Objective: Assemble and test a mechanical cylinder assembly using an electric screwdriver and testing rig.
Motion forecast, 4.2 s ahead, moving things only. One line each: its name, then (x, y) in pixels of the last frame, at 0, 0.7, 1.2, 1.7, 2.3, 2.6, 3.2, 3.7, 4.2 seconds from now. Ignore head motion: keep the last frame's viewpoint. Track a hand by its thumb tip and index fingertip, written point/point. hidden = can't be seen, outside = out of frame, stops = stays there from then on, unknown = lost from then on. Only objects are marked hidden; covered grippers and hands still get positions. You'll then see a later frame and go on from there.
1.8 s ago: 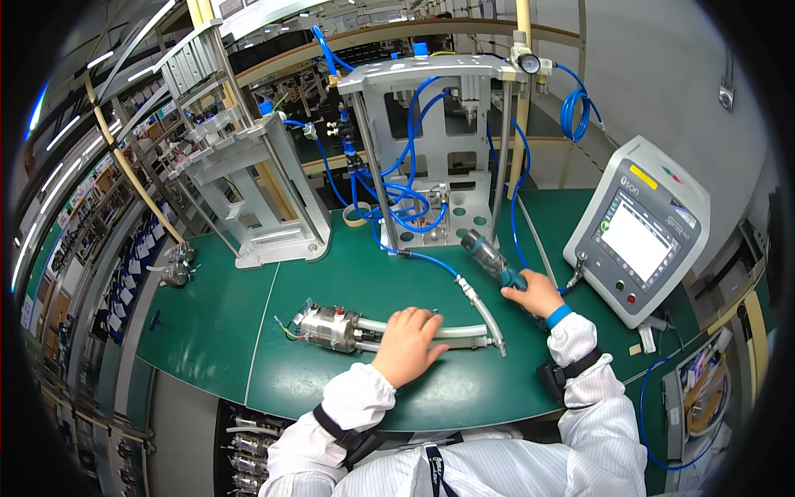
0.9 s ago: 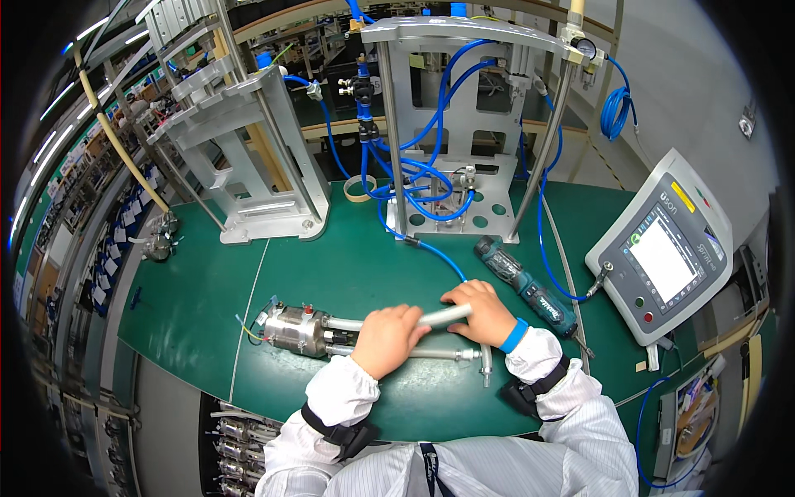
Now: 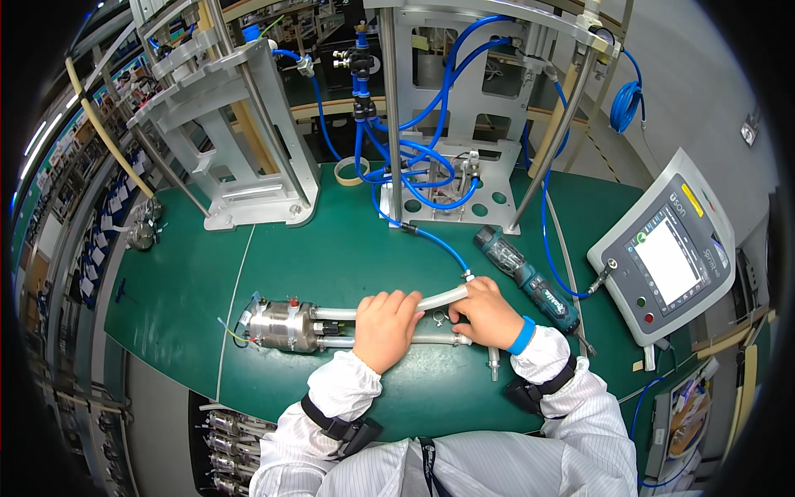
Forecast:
small metal hose clamp: (441, 319) (445, 319) (480, 293) (462, 298) (454, 312) stops
left hand: (420, 314)/(419, 297) (418, 314)/(419, 294) (419, 317)/(423, 297) (444, 310)/(444, 291) (436, 320)/(436, 305) (434, 319)/(431, 306) (434, 324)/(431, 312) (435, 320)/(437, 305) (436, 321)/(436, 306)
right hand: (457, 334)/(452, 319) (453, 328)/(444, 309) (473, 305)/(463, 281) (458, 314)/(454, 290) (450, 323)/(448, 303) (446, 323)/(444, 302) (446, 329)/(444, 309) (450, 323)/(447, 305) (452, 325)/(448, 306)

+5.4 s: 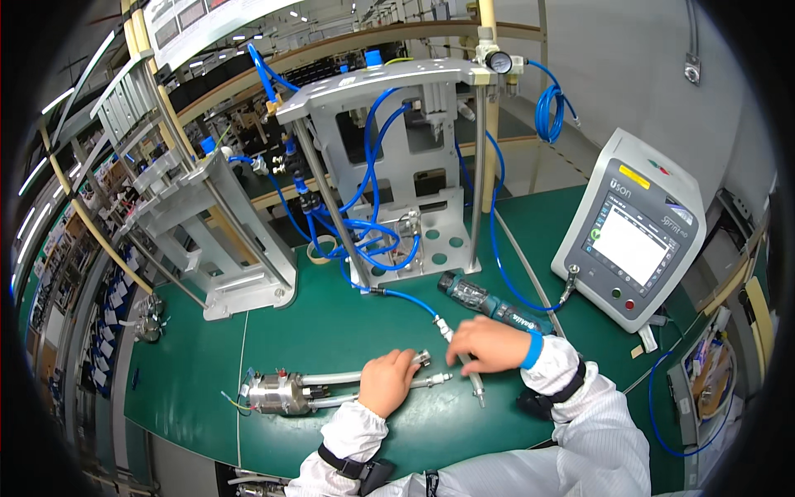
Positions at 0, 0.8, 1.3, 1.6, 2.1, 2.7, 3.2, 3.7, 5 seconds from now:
teal electric screwdriver: (494, 308) (494, 308) (494, 308) (494, 308) (494, 308) (494, 308) (494, 308) (492, 305) (397, 294)
small metal hose clamp: (424, 358) (416, 372) (415, 364) (414, 358) (412, 360) (421, 367) (418, 366) (418, 364) hidden
blue test hose with translucent end: (443, 327) (442, 329) (444, 301) (443, 300) (444, 296) (439, 304) (441, 304) (443, 314) (443, 314)
left hand: (417, 365)/(411, 355) (407, 381)/(401, 369) (412, 382)/(401, 364) (408, 369)/(402, 358) (404, 368)/(402, 358) (415, 378)/(410, 369) (410, 376)/(417, 352) (409, 375)/(423, 352) (411, 375)/(413, 366)
right hand: (463, 371)/(450, 359) (479, 391)/(457, 375) (448, 353)/(453, 336) (445, 359)/(452, 342) (445, 351)/(453, 334) (440, 366)/(448, 349) (433, 364)/(438, 349) (477, 317)/(482, 298) (394, 316)/(382, 294)

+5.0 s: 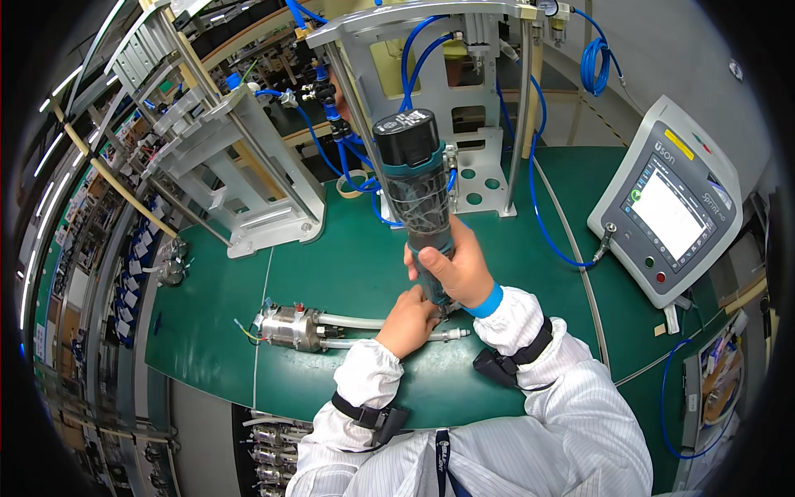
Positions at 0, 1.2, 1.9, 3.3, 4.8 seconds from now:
teal electric screwdriver: (429, 230) (441, 262) (435, 269) (432, 289) (415, 272)
left hand: (434, 321)/(436, 311) (433, 320)/(444, 293) (432, 320)/(443, 298) (422, 326)/(419, 326) (431, 335)/(422, 330)
right hand: (424, 252)/(412, 230) (422, 308)/(418, 259) (418, 317)/(418, 265) (416, 325)/(419, 281) (414, 324)/(399, 280)

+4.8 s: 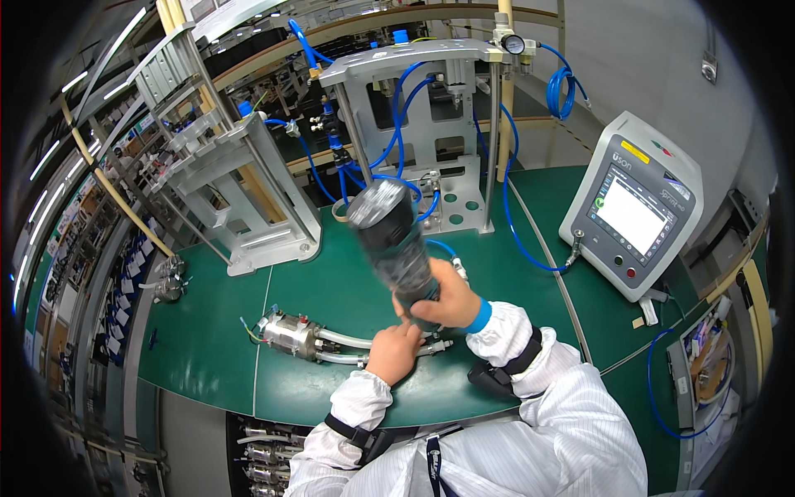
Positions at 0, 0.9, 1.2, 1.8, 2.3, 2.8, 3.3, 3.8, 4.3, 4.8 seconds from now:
teal electric screwdriver: (407, 267) (426, 256) (386, 240) (498, 277) (503, 298) stops
left hand: (421, 342)/(413, 337) (425, 344)/(417, 339) (425, 347)/(417, 340) (460, 340)/(440, 325) (440, 324)/(428, 322) unknown
right hand: (408, 310)/(393, 280) (434, 289)/(407, 275) (389, 257)/(380, 259) (489, 294)/(494, 284) (576, 282)/(589, 271) (587, 276)/(596, 269) (521, 309)/(537, 314) (528, 291)/(538, 301) (530, 289)/(538, 300) (549, 283)/(547, 301)

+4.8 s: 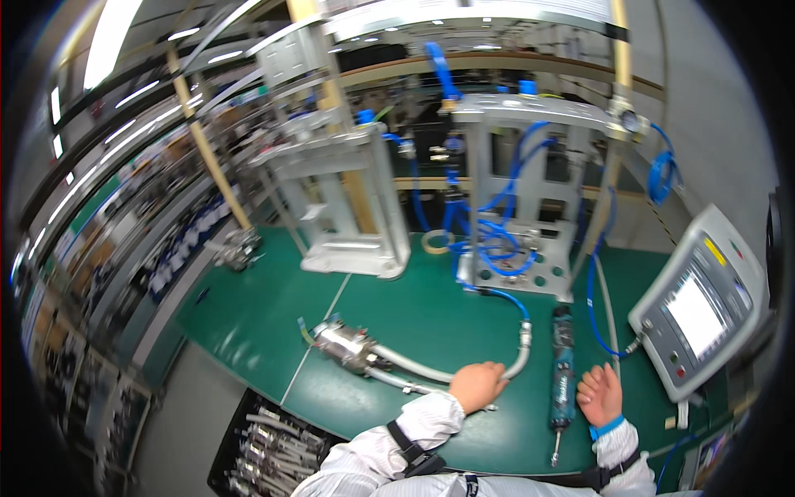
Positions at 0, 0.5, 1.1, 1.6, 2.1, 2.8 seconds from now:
left hand: (505, 383)/(496, 376) (509, 383)/(500, 376) (496, 381)/(485, 377) (493, 382)/(482, 377) (493, 381)/(482, 376) (555, 443)/(558, 424)
right hand: (608, 363)/(601, 380) (594, 366)/(597, 374) (610, 358)/(599, 366) (579, 373)/(576, 377) (567, 379)/(568, 380) (580, 354)/(571, 362)

